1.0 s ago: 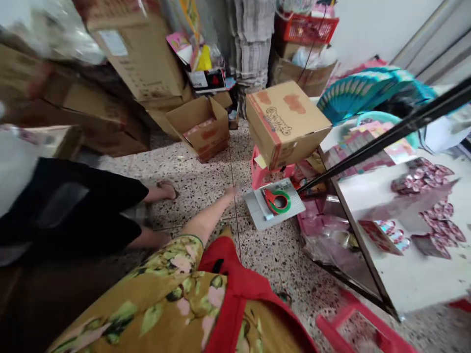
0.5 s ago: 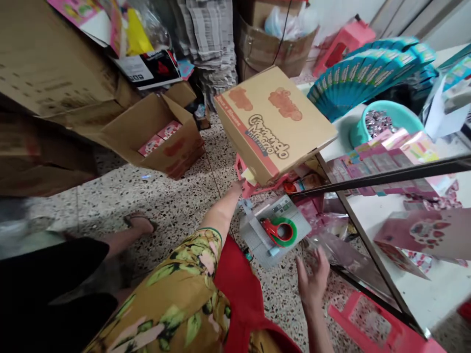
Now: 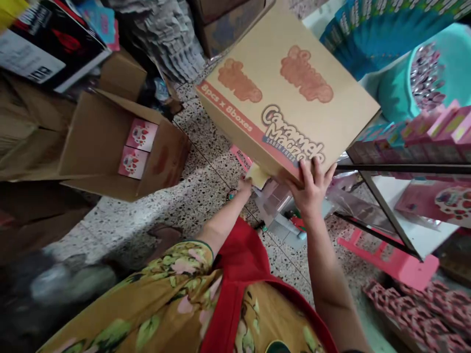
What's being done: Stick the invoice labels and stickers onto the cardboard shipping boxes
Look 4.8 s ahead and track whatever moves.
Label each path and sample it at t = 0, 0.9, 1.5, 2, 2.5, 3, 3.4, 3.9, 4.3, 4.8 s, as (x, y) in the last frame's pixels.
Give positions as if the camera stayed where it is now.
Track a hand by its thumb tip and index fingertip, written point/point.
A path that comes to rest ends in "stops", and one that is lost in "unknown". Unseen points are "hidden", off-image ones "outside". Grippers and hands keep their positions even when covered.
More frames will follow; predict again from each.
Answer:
printed Caramelo cardboard box: (287, 98) (294, 111) stops
yellow backing sheet: (249, 184) (197, 162) (283, 124) (298, 137) (306, 142) (338, 118) (408, 86) outside outside outside
long label strip with yellow backing: hidden hidden (320, 116) (327, 143) (342, 146) (368, 168) (366, 216) (374, 244) (401, 192) (443, 154)
right hand: (291, 179)/(300, 161) (254, 221)/(264, 185) (295, 140)/(291, 142) (344, 147)/(321, 150) (352, 135)/(341, 141) (402, 178)/(395, 174) (402, 233)/(390, 227) (410, 272)/(396, 264) (441, 213)/(417, 207) outside

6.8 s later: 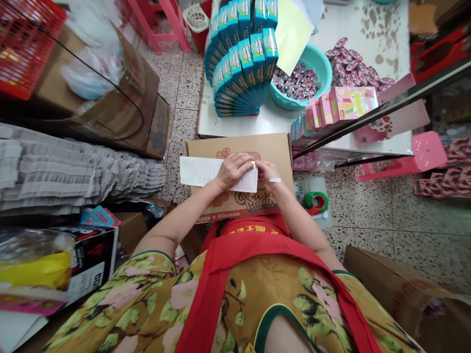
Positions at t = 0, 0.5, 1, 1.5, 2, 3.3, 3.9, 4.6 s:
long label strip with yellow backing: (219, 174) (224, 156) stops
white invoice label: (247, 178) (235, 182) (256, 168) (271, 179) (276, 184) (273, 183) (272, 181) (273, 177)
left hand: (249, 166)/(252, 165) (227, 170)/(233, 165) (260, 178)/(259, 154) (273, 177)/(268, 172) (273, 178)/(270, 177) (267, 174)/(267, 177) (286, 196)/(285, 174) (247, 201)/(251, 186)
right hand: (253, 161)/(254, 166) (262, 153)/(259, 156) (268, 164)/(269, 166) (287, 177)/(288, 177) (295, 185)/(293, 186) (289, 181)/(289, 184) (288, 173)/(288, 166) (292, 172)/(286, 170)

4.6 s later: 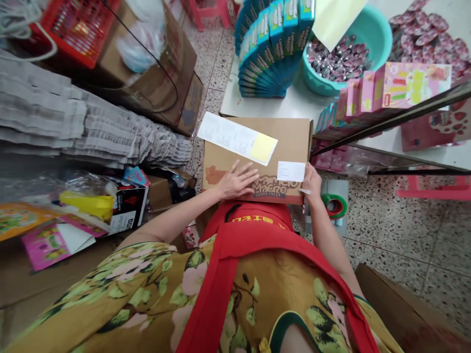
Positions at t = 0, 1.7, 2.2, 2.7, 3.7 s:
printed Caramelo cardboard box: (256, 161) (240, 170) (232, 188) (172, 216) (240, 174)
long label strip with yellow backing: (238, 138) (238, 193) (226, 230) (174, 251) (175, 246)
white invoice label: (244, 141) (249, 185) (239, 220) (194, 232) (191, 230)
white invoice label: (226, 133) (228, 188) (218, 228) (170, 250) (177, 247)
left hand: (252, 186)/(259, 173) (208, 184)/(208, 182) (203, 227)/(201, 227) (154, 257)/(158, 253) (168, 249)/(171, 245)

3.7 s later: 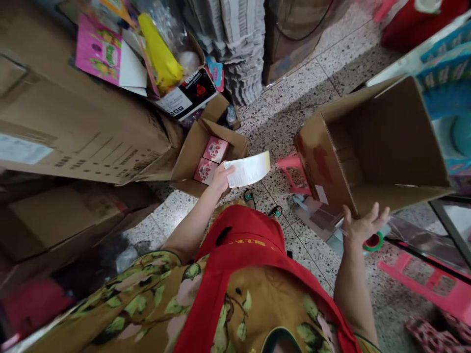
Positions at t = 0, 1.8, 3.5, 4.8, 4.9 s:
long label strip with yellow backing: (247, 170) (250, 196) (250, 204) stops
white invoice label: (255, 168) (246, 199) (239, 186) (243, 158) (243, 157)
white invoice label: (243, 172) (243, 203) stops
left hand: (238, 167)/(234, 166) (243, 195)/(243, 193) (234, 187)/(234, 181) (241, 164)/(241, 164) (241, 163)/(241, 163)
right hand: (343, 207)/(373, 204) (242, 195)/(245, 193) (243, 170)/(245, 165) (247, 158)/(247, 157) (247, 158)/(247, 156)

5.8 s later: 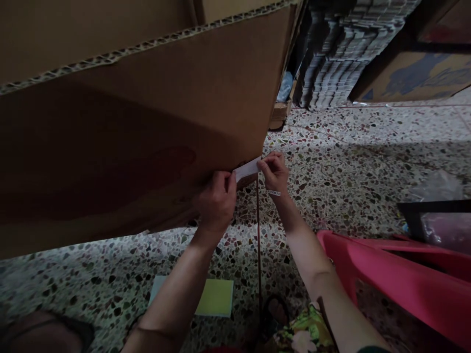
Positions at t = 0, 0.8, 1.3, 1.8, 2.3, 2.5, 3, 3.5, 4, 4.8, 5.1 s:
long label strip with yellow backing: (193, 296) (193, 296) (193, 296) (193, 296) (193, 296) (193, 296) (196, 291) (208, 283) (220, 260) (223, 269) (215, 260)
white invoice label: (247, 170) (250, 179) (252, 168) (248, 162) (242, 154) (240, 159) stops
white invoice label: (180, 291) (180, 291) (180, 291) (180, 291) (180, 291) (180, 291) (177, 293) (191, 288) (208, 267) (215, 273) (212, 268)
left hand: (232, 172)/(228, 179) (231, 182)/(228, 186) (228, 172)/(223, 174) (225, 166)/(219, 173) (240, 182)/(240, 172) (239, 193)/(237, 175) (180, 290)/(188, 271) (199, 271)/(199, 266) (205, 250)/(214, 244) (222, 246)/(226, 243) (207, 260)/(213, 260)
right hand: (260, 160)/(261, 164) (260, 167)/(261, 171) (263, 157)/(263, 162) (259, 150)/(262, 155) (254, 163)/(254, 145) (253, 157)/(258, 135) (228, 247)/(228, 244) (208, 271)/(207, 273) (235, 249)/(226, 250) (222, 249)/(233, 246) (224, 240)/(228, 246)

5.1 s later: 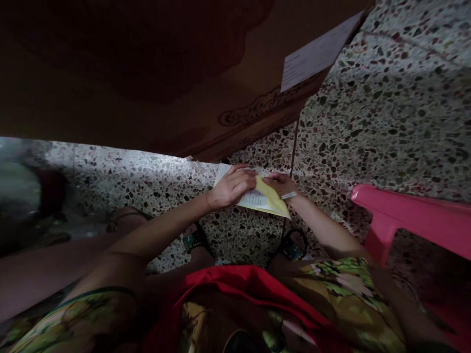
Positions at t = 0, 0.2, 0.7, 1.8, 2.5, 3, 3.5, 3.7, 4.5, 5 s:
long label strip with yellow backing: (252, 193) (260, 198) (265, 200) (265, 200) (265, 200) (265, 200) (265, 200) (265, 200) (265, 200) (256, 202)
white invoice label: (252, 197) (240, 197) (288, 158) (296, 119) (293, 115) (293, 113) stops
left hand: (251, 188)/(254, 190) (237, 178)/(242, 178) (280, 160)/(274, 152) (279, 123)/(278, 126) (277, 120)/(272, 124) (277, 117)/(272, 122) (269, 122)/(263, 131) (274, 125)/(271, 127) (228, 175)/(226, 175) (214, 207)/(220, 205)
right hand: (262, 177)/(264, 184) (257, 186)/(260, 186) (289, 154)/(290, 154) (306, 111)/(304, 115) (305, 104)/(301, 109) (306, 102)/(302, 108) (315, 106)/(312, 113) (308, 107)/(311, 107) unknown

